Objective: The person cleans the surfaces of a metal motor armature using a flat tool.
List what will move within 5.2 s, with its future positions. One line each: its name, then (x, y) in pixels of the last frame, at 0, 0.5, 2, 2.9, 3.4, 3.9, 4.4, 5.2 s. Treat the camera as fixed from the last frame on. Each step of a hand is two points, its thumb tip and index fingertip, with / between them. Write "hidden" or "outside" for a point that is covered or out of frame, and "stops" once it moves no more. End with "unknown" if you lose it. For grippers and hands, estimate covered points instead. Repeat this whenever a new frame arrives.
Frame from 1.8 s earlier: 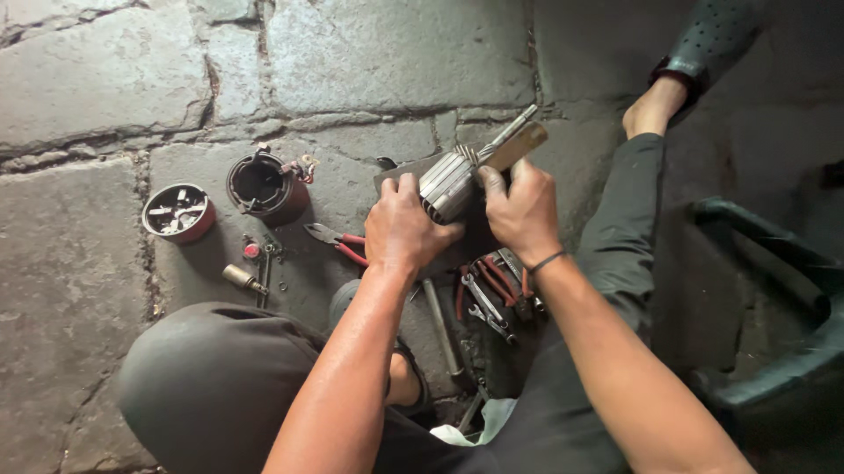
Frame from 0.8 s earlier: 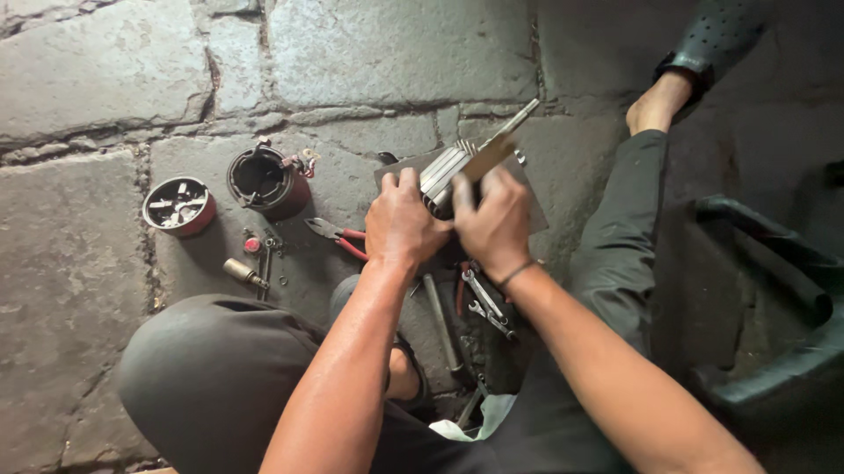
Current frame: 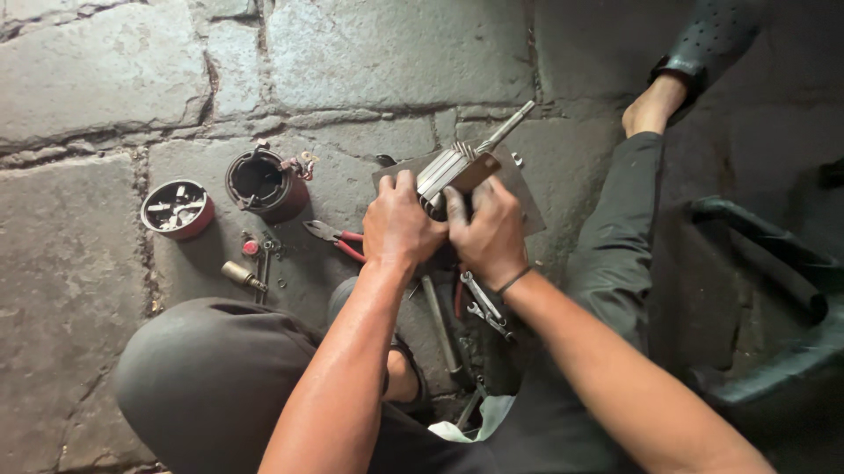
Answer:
flat rusty metal blade: (473, 174) (464, 187) (548, 181) (531, 159) (491, 164) (492, 162) (500, 161) (509, 169)
left hand: (452, 218)/(412, 189) (452, 206)/(412, 187) (460, 221)/(412, 188) (471, 222)/(423, 196) (465, 224)/(416, 193) (463, 223)/(416, 194) (462, 220)/(415, 191) (465, 228)/(415, 191)
right hand: (462, 173)/(473, 178) (459, 186)/(468, 184) (523, 182)/(525, 197) (505, 171)/(508, 174) (472, 176)/(480, 175) (469, 180)/(479, 184) (473, 183)/(478, 182) (492, 175)/(494, 172)

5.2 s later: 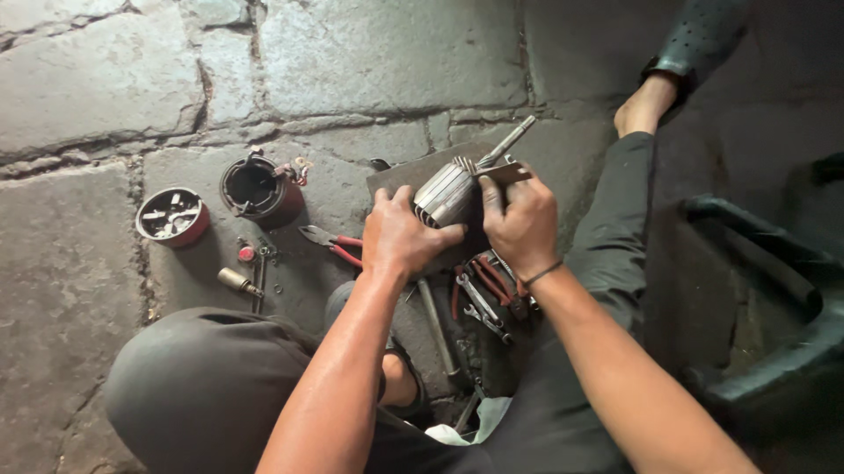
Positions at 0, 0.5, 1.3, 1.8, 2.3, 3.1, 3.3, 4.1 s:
flat rusty metal blade: (504, 174) (479, 182) (489, 178) (501, 169) (535, 190) (478, 185) (460, 199) (461, 194)
right hand: (487, 180)/(488, 177) (466, 187)/(475, 185) (467, 191)/(476, 192) (474, 185)/(482, 190) (507, 189)/(499, 199) (468, 185)/(475, 184) (461, 193)/(470, 196) (459, 195)/(469, 198)

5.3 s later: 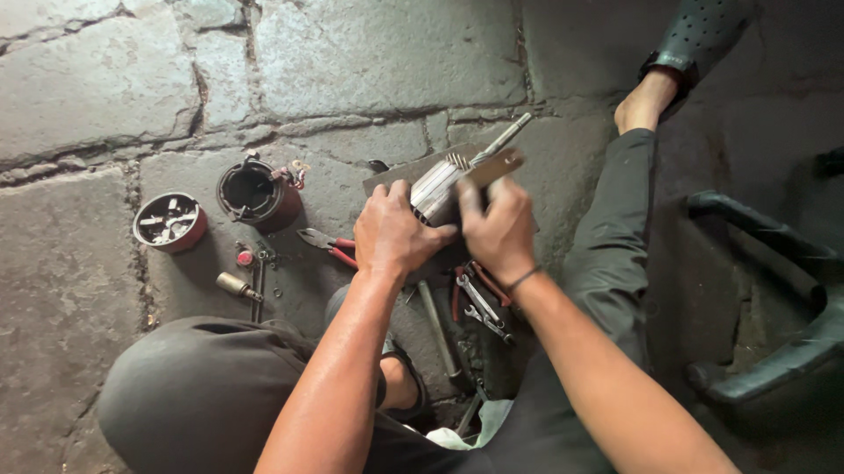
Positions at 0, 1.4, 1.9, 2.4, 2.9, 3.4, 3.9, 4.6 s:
flat rusty metal blade: (492, 170) (458, 191) (455, 196) (461, 184) (474, 163) (524, 172) (486, 181) (503, 174)
right hand: (467, 177)/(478, 187) (453, 185)/(460, 181) (450, 191)/(456, 189) (455, 184)/(459, 181) (456, 184)/(465, 183) (487, 176)/(495, 191) (461, 197)/(463, 195) (483, 182)/(484, 179)

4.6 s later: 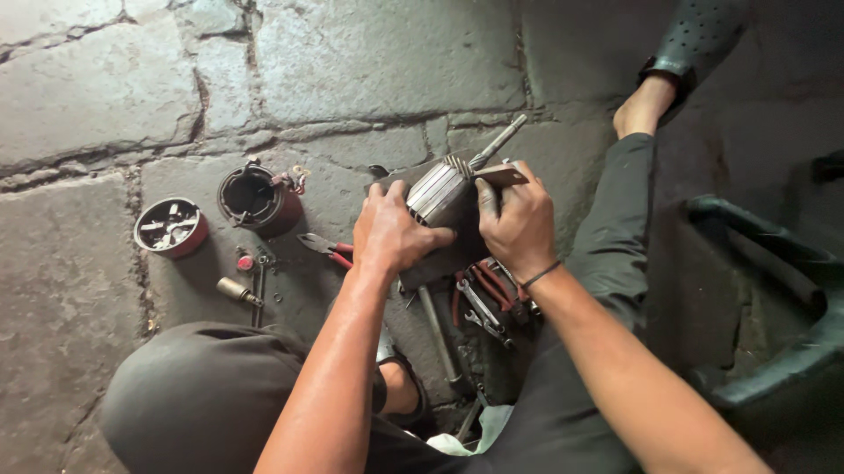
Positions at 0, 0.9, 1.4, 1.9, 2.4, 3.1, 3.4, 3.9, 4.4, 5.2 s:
flat rusty metal blade: (501, 175) (465, 187) (452, 203) (453, 205) (458, 202) (429, 256) (514, 204) (495, 167) (503, 171) (487, 168)
left hand: (450, 236)/(403, 188) (446, 223)/(406, 188) (445, 229)/(401, 188) (445, 229)/(401, 188) (446, 231)/(397, 183) (429, 223)/(398, 185) (443, 232)/(399, 185) stops
right hand: (481, 184)/(482, 180) (447, 196)/(460, 203) (452, 200)/(455, 200) (452, 193)/(457, 194) (454, 196)/(460, 196) (432, 279)/(427, 247) (483, 215)/(476, 219) (468, 182)/(473, 181) (475, 177)/(479, 179) (458, 182)/(467, 190)

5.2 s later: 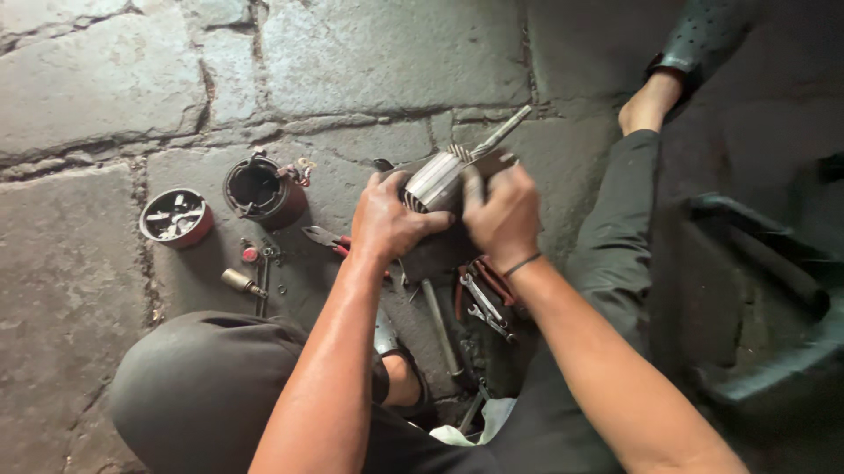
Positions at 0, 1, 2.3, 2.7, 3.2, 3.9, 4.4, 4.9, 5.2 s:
flat rusty metal blade: (491, 163) (497, 175) (501, 164) (513, 161) (490, 174) (482, 164) (487, 159) (482, 159) (500, 141)
right hand: (461, 176)/(470, 184) (460, 186)/(464, 190) (472, 169)/(478, 172) (480, 166)/(487, 165) (465, 175)/(475, 180) (457, 169)/(469, 174) (463, 167)/(475, 176) (458, 166)/(470, 171) (454, 170)/(460, 173)

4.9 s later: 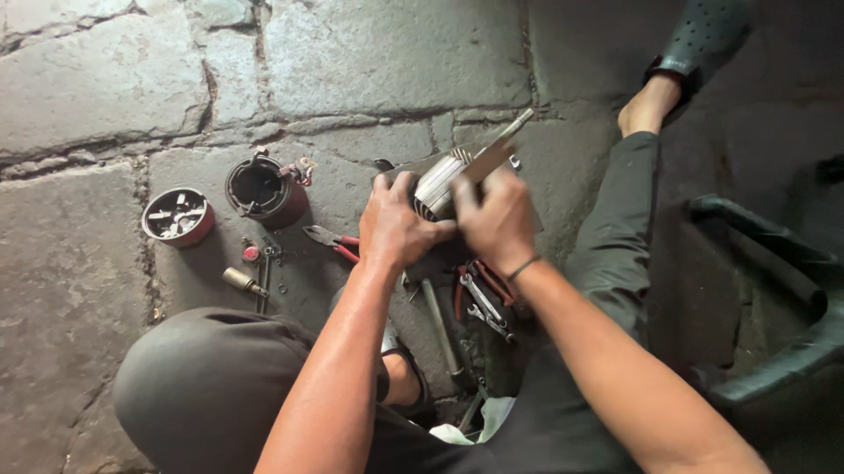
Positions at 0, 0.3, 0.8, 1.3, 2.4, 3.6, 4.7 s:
flat rusty metal blade: (487, 161) (505, 143) (534, 217) (520, 189) (482, 174) (491, 167) (503, 150)
right hand: (462, 167)/(474, 172) (458, 171)/(464, 175) (515, 214)/(504, 224) (490, 198)/(491, 208) (467, 177)/(475, 180) (466, 175)/(474, 181) (461, 181)/(471, 178)

